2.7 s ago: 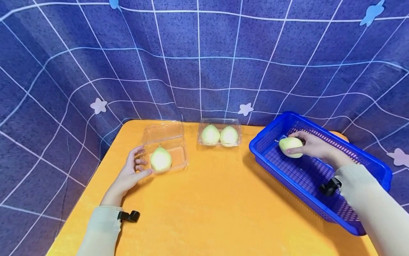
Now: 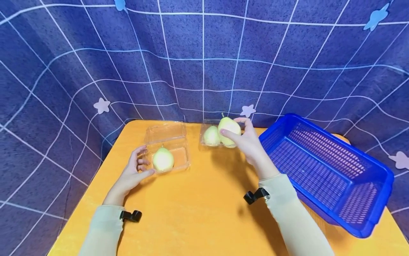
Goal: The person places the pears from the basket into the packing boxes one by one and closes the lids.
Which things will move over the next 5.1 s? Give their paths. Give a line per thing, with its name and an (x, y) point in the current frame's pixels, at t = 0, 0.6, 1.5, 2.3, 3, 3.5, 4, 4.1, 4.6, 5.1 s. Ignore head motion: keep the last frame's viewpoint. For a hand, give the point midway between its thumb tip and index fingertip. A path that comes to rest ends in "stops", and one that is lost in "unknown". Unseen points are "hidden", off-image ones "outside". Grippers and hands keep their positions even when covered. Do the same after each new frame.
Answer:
yellow-green pear: (229, 132) (211, 138) (186, 143) (174, 151) (170, 153) (171, 154) (175, 155) stops
right hand: (224, 125) (205, 133) (179, 138) (167, 148) (162, 149) (163, 154) (167, 155) stops

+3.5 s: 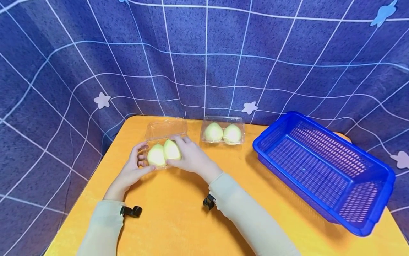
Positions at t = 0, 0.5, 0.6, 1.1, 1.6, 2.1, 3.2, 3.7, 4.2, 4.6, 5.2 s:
yellow-green pear: (172, 151) (176, 152) (176, 152) (177, 153) (176, 153) (177, 153) stops
left hand: (146, 154) (146, 154) (146, 154) (147, 154) (147, 153) (147, 154) (147, 154) (138, 141) (139, 133) stops
right hand: (164, 150) (168, 151) (168, 151) (169, 151) (168, 150) (170, 152) (176, 140) (177, 130) (180, 124) stops

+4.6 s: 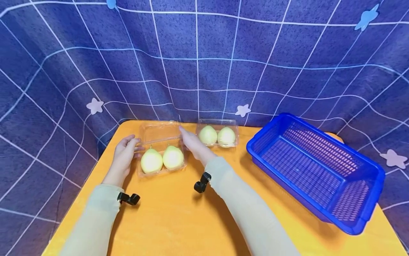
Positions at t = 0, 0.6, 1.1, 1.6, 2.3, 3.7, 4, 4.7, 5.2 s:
left hand: (131, 137) (130, 136) (125, 139) (127, 147) (132, 156) (134, 160) (135, 162) stops
right hand: (175, 130) (177, 129) (176, 130) (179, 139) (179, 149) (179, 158) stops

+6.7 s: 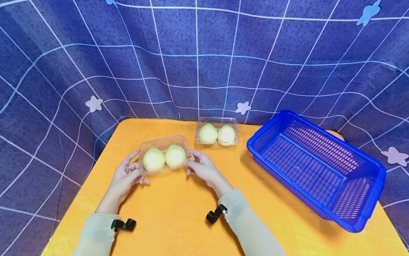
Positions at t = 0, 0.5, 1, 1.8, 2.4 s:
yellow-green pear: (175, 156) (175, 156) (175, 155) (172, 138) (173, 134)
clear plastic clamshell box: (164, 155) (164, 155) (164, 154) (162, 136) (164, 131)
yellow-green pear: (153, 159) (153, 159) (153, 158) (152, 139) (155, 133)
left hand: (136, 161) (137, 160) (137, 158) (135, 138) (138, 133)
right hand: (181, 155) (181, 155) (180, 154) (178, 137) (177, 135)

